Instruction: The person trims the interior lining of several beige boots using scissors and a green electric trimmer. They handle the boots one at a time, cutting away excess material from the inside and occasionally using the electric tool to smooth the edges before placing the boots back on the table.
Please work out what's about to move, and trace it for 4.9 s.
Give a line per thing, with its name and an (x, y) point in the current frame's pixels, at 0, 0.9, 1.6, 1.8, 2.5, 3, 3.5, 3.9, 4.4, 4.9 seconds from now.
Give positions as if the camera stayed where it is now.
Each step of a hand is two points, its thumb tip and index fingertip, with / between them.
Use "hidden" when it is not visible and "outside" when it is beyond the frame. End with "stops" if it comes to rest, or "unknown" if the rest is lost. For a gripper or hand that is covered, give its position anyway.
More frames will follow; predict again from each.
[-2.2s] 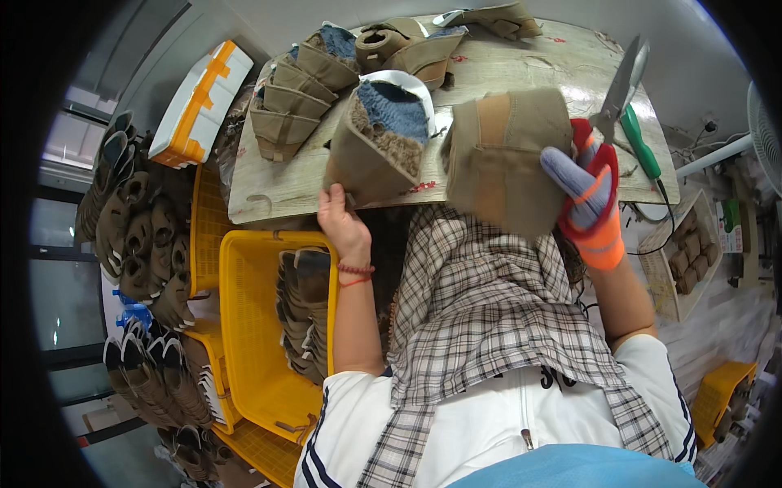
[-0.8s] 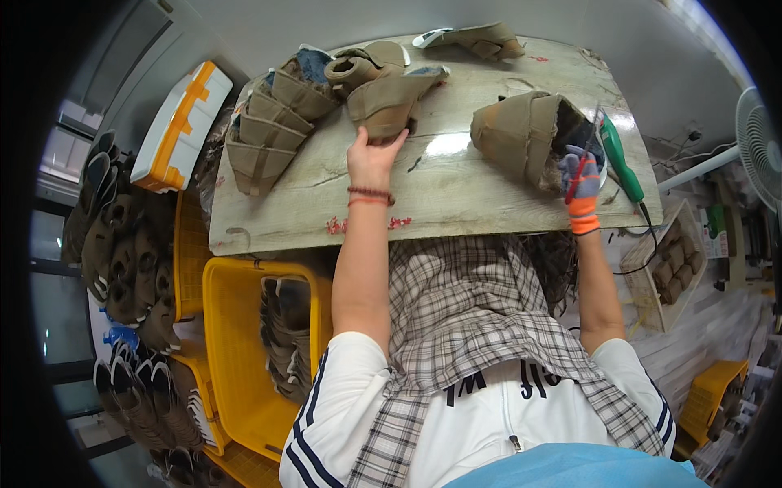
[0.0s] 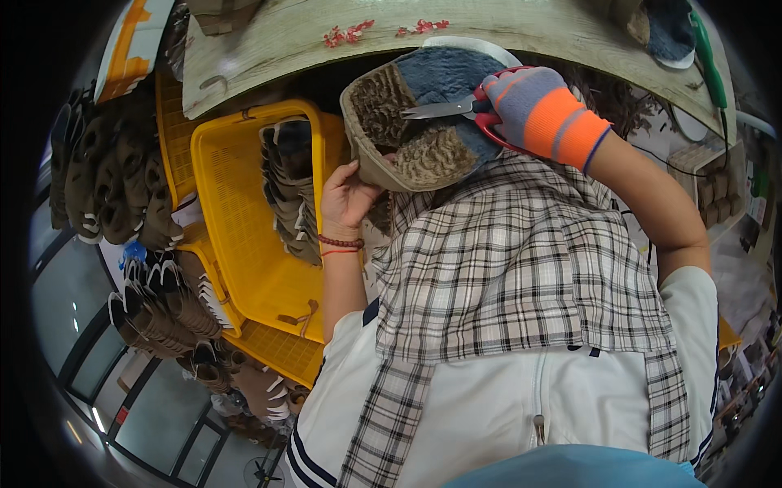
red-handled scissors: (470, 106) (453, 132) (500, 146) (496, 144) (538, 92) hidden outside (696, 47) (597, 112) (483, 130)
beige fur-lined boot: (422, 120) (429, 124) (435, 122) (439, 121) (541, 102) hidden (685, 21) (669, 1) stops
beige fur-lined boot: outside outside outside outside outside outside outside outside (433, 100) (434, 134)
left hand: (351, 163)/(375, 144) (360, 167)/(380, 149) (363, 163)/(381, 143) (364, 162)/(380, 142) (421, 130)/(439, 102) outside outside outside (319, 90)/(340, 89) (355, 167)/(375, 153)
right hand: (489, 112)/(493, 94) (480, 134)/(483, 117) (526, 151)/(524, 128) (524, 145)/(525, 126) (524, 144)/(529, 100) unknown

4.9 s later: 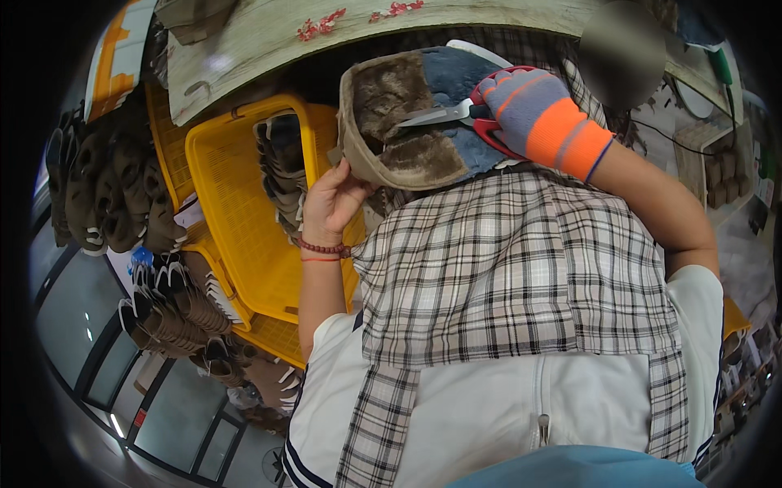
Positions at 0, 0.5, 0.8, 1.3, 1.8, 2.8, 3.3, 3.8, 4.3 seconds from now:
red-handled scissors: (468, 111) (471, 117) (455, 124) (459, 121) (564, 94) hidden (675, 6) hidden (503, 93)
beige fur-lined boot: (422, 118) (423, 127) (423, 127) (427, 124) (541, 70) (680, 10) (680, 20) hidden (690, 37)
beige fur-lined boot: hidden hidden hidden hidden hidden hidden hidden outside (424, 133)
left hand: (340, 159)/(360, 142) (352, 172)/(363, 151) (352, 172)/(364, 151) (352, 169)/(364, 150) (435, 103)/(452, 61) unknown
right hand: (489, 120)/(489, 97) (490, 119)/(490, 97) (483, 122)/(478, 106) (487, 124)/(484, 105) (511, 134)/(537, 62) unknown

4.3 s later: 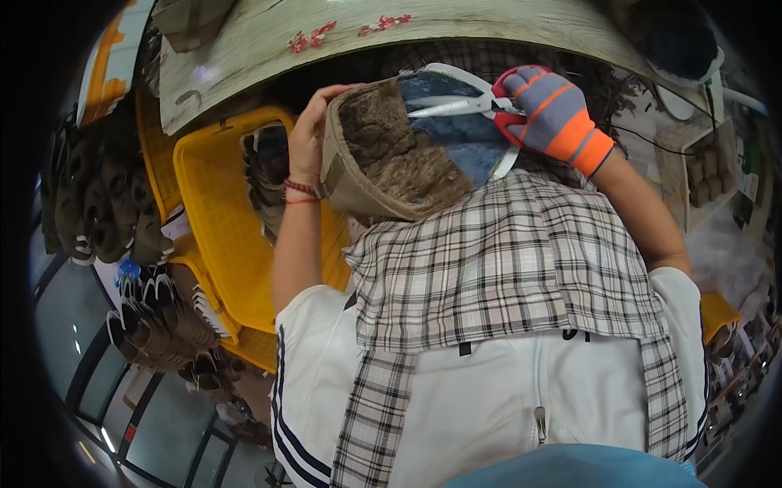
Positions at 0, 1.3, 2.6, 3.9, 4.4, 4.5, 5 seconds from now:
red-handled scissors: (489, 104) (442, 119) (480, 154) (513, 100) (740, 120) (715, 79) (704, 39)
beige fur-lined boot: (666, 37) (666, 37) (666, 37) (666, 37) (666, 37) (666, 37) outside
beige fur-lined boot: (413, 144) (403, 151) (394, 147) (418, 135) (690, 66) (709, 92) (678, 33)
left hand: (323, 101)/(348, 90) (359, 198)/(361, 177) (351, 206)/(353, 187) (344, 161)/(358, 142) outside outside outside
right hand: (505, 112)/(506, 90) (462, 124)/(460, 101) (502, 166)/(500, 128) (510, 129)/(514, 97) (699, 74)/(708, 69) (688, 51)/(704, 66) (679, 34)/(665, 19)

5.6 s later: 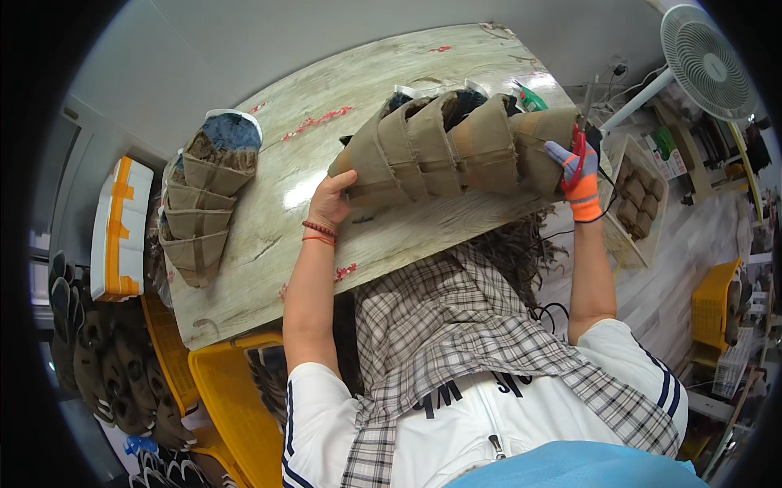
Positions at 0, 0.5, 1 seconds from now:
red-handled scissors: (579, 132) (520, 118) (478, 82)
beige fur-lined boot: (363, 168) (361, 166) (321, 175)
beige fur-lined boot: (401, 152) (398, 157) (357, 156)
beige fur-lined boot: (435, 146) (435, 151) (376, 149)
beige fur-lined boot: (483, 146) (471, 149) (400, 140)
beige fur-lined boot: (540, 149) (501, 149) (462, 112)
left hand: (353, 171)/(364, 155) (348, 171)/(360, 158) (322, 175)/(338, 155)
right hand: (547, 145)/(551, 129) (497, 139)/(493, 125) (478, 111)/(451, 118)

